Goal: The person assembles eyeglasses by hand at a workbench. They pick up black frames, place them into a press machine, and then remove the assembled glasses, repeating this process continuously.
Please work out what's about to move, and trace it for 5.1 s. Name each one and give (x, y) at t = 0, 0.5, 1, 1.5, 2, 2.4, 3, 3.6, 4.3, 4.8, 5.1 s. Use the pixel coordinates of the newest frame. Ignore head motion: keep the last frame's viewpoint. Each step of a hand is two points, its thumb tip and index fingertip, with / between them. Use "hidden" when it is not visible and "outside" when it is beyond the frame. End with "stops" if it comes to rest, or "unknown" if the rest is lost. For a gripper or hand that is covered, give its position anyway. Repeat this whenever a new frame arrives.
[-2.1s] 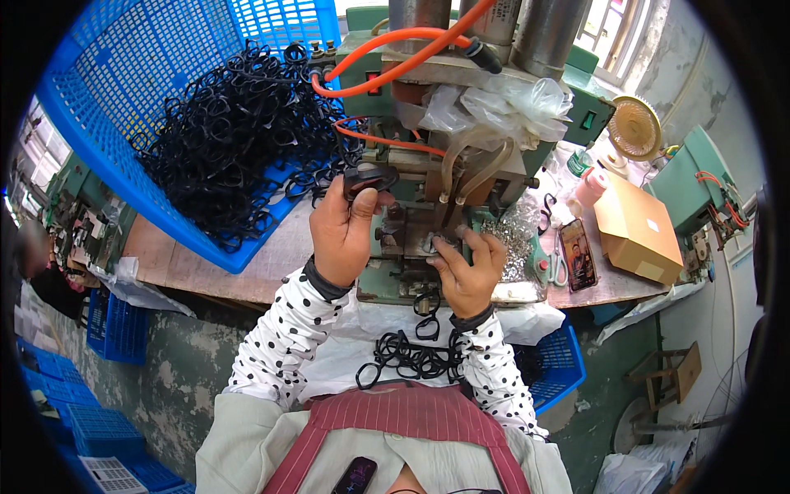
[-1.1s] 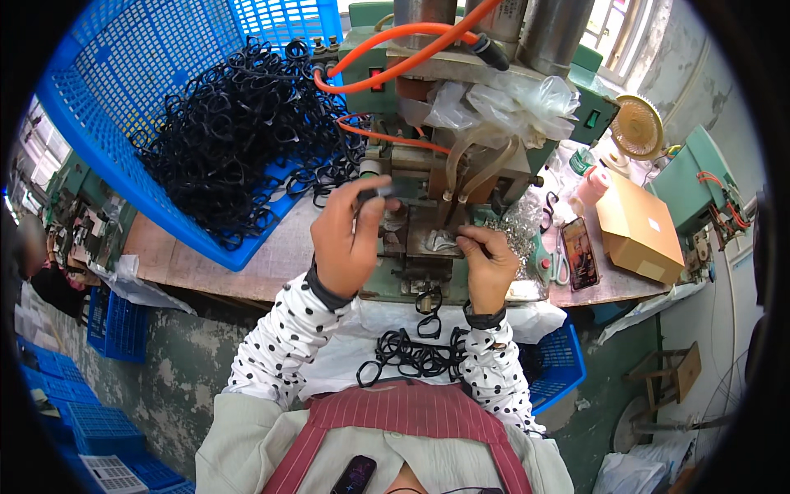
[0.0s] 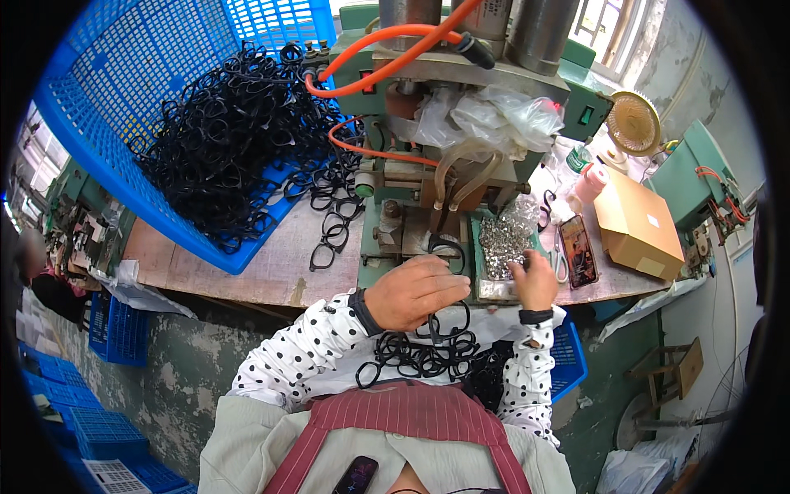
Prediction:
black eyeglass frame: (328, 241) (328, 241) (327, 240) (339, 245) (373, 252) (446, 285) (449, 290) (449, 290) (449, 290) hidden hidden
black eyeglass frame: hidden hidden hidden hidden hidden hidden hidden hidden hidden (357, 228) (368, 191)
bunch of black eyeglass frames: hidden hidden hidden hidden hidden (320, 173) (320, 173) (335, 191) (320, 218) stops
left hand: (432, 303)/(467, 290) (353, 270)/(359, 255) (315, 251)/(310, 240) (339, 235)/(335, 237) (386, 259)/(393, 240) (439, 299)/(465, 287) (375, 203)/(365, 181) (348, 191)/(344, 157) (316, 241)/(308, 235) (352, 232)/(355, 218) (358, 189)/(363, 178)
right hand: (515, 263)/(526, 253) (525, 250)/(526, 247) (524, 252)/(526, 246) (469, 245)/(468, 230) (440, 231)/(468, 206) (513, 247)/(525, 235) (523, 251)/(523, 247) (522, 252)/(526, 249) (514, 248)/(517, 242) (459, 244)/(463, 228) (440, 234)/(465, 212)

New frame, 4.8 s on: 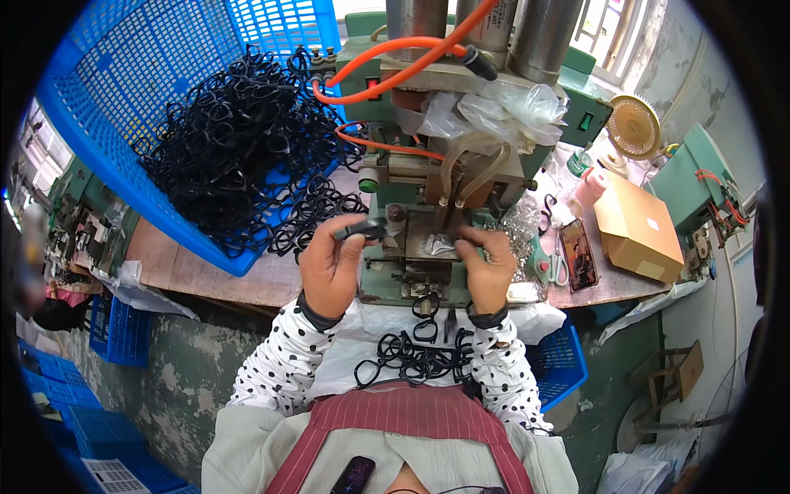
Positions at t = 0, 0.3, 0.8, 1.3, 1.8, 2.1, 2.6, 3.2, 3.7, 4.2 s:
black eyeglass frame: (362, 231) (373, 195) (448, 290) (448, 290) (451, 294) (451, 294) (451, 294) hidden hidden hidden
black eyeglass frame: hidden hidden hidden hidden hidden (320, 220) (454, 279) (414, 301) (455, 289) (453, 289)
left hand: (357, 235)/(360, 221) (364, 193)/(369, 182) (443, 279)/(453, 274) (437, 277)/(446, 274) (337, 222)/(340, 217) (328, 219)/(323, 214) (446, 292)/(462, 274) (417, 274)/(431, 255) (441, 301)/(466, 291) (441, 303)/(467, 293)
right hand: (461, 247)/(465, 231) (443, 238)/(467, 216) (522, 234)/(535, 226) (514, 250)/(516, 248) (518, 250)/(523, 249) (517, 249)/(521, 247) (466, 244)/(470, 233) (440, 236)/(466, 211) (474, 231)/(496, 211) (512, 257)/(517, 258)

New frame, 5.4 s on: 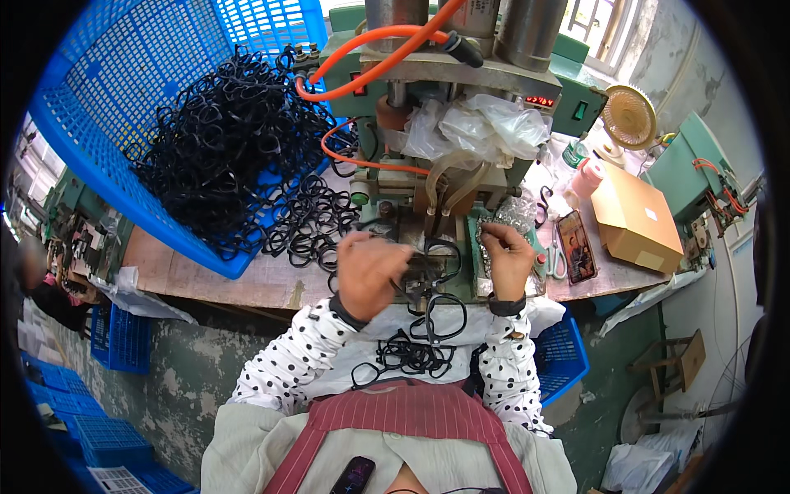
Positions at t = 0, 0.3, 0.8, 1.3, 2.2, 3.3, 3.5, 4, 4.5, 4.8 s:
black eyeglass frame: (385, 245) (444, 279) (450, 290) (450, 287) (450, 288) hidden hidden hidden hidden hidden
black eyeglass frame: hidden hidden hidden hidden hidden (397, 227) (360, 184) (445, 288) stops
left hand: (396, 266)/(409, 249) (445, 296)/(457, 274) (438, 307)/(465, 295) (438, 303)/(463, 292) (308, 252)/(312, 243) (389, 231)/(396, 212) (364, 195)/(372, 179) (433, 298)/(460, 290) (427, 317)/(442, 282) (297, 186)/(297, 192)
right hand: (485, 236)/(485, 227) (445, 242)/(465, 219) (491, 229)/(510, 212) (511, 248)/(515, 246) (529, 242)/(533, 240) (442, 236)/(458, 218) (435, 230)/(459, 212) (518, 247)/(527, 241) stops

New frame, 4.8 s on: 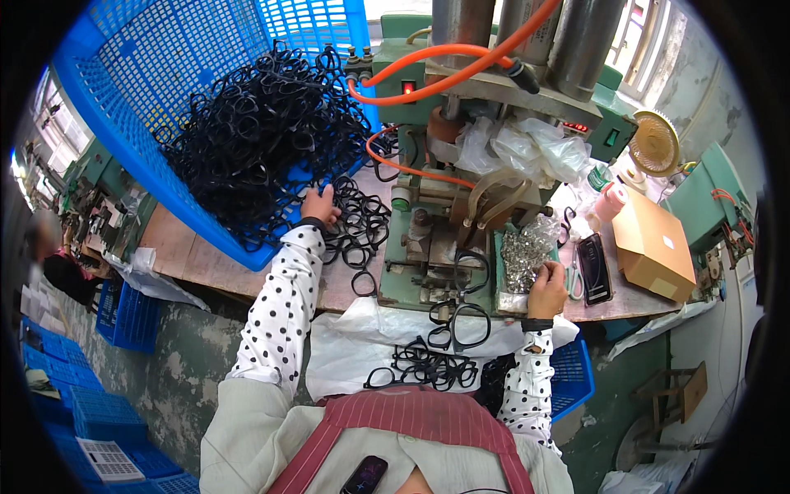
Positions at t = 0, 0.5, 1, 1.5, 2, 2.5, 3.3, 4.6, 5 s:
black eyeglass frame: hidden (335, 218) (398, 244) (399, 189) (469, 298) (470, 300) (470, 300) hidden hidden
black eyeglass frame: hidden hidden hidden hidden hidden hidden (361, 230) (474, 298) (473, 305)
left hand: (330, 185)/(329, 191) (336, 224)/(326, 208) (393, 247)/(394, 227) (401, 199)/(409, 188) (459, 308)/(483, 300) (449, 321)/(462, 291) (367, 228)/(361, 217) (461, 308)/(487, 300) (388, 222)/(380, 203)
right hand: (545, 265)/(546, 261) (550, 267)/(551, 265) (522, 262)/(523, 254) (467, 242)/(491, 230) (535, 266)/(545, 256) (529, 268)/(533, 265) (533, 260)/(534, 254) (525, 273)/(531, 268) (538, 262)/(542, 262)

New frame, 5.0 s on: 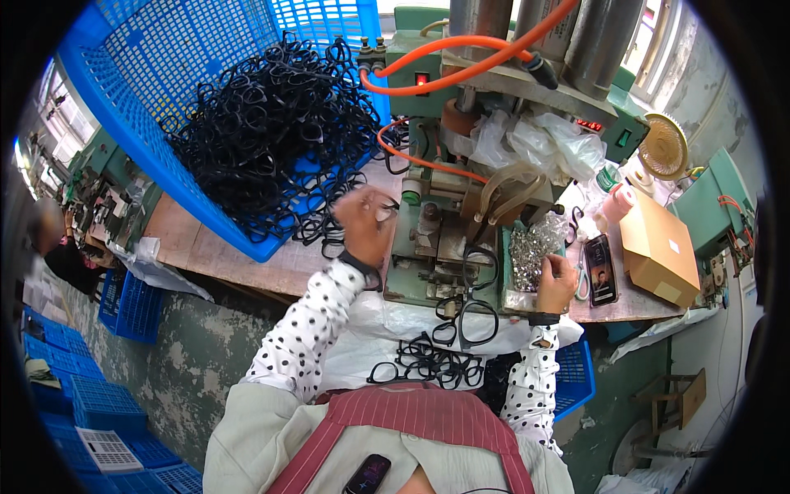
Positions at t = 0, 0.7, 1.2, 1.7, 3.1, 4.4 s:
black eyeglass frame: hidden (361, 225) (467, 289) (475, 297) (473, 297) hidden
black eyeglass frame: hidden hidden hidden hidden (357, 205) (467, 294)
left hand: (394, 215)/(386, 196) (373, 224)/(364, 208) (474, 310)/(491, 290) (465, 311)/(495, 303) (368, 209)/(363, 206) (469, 304)/(490, 295)
right hand: (544, 259)/(548, 258) (525, 256)/(527, 247) (482, 249)/(505, 231) (529, 244)/(545, 233) (550, 257)/(552, 254) (521, 238)/(541, 222)

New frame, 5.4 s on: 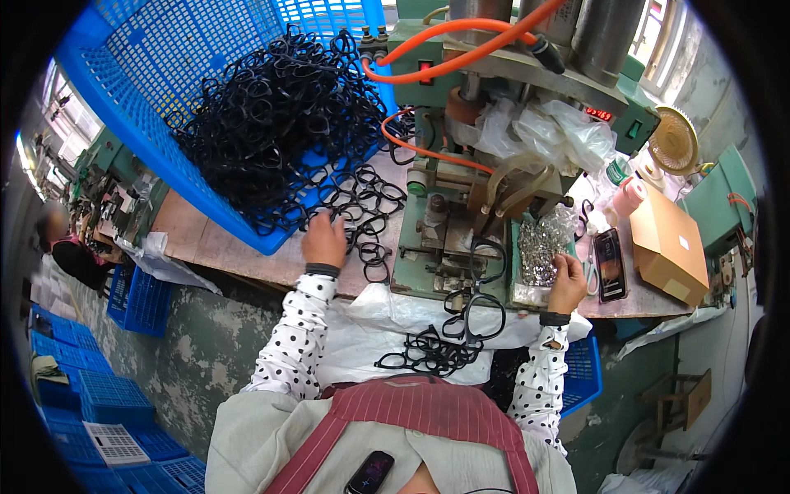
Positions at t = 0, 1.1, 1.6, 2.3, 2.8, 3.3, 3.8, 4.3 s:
black eyeglass frame: (326, 217) (396, 209) (465, 288) (485, 289) (485, 289) (485, 289) hidden hidden
black eyeglass frame: hidden hidden hidden hidden (366, 233) (383, 233) (474, 288) (486, 290)
left hand: (345, 222)/(331, 220) (389, 212)/(383, 190) (461, 287)/(488, 276) (467, 299)/(485, 288) (369, 243)/(369, 239) (389, 225)/(386, 211) (479, 316)/(495, 297) (472, 300)/(503, 293)
right hand: (559, 257)/(559, 254) (491, 237)/(504, 223) (495, 230)/(515, 214) (547, 255)/(550, 252) (551, 257)/(553, 253) (518, 249)/(521, 237) (485, 236)/(506, 216) (548, 246)/(563, 236)

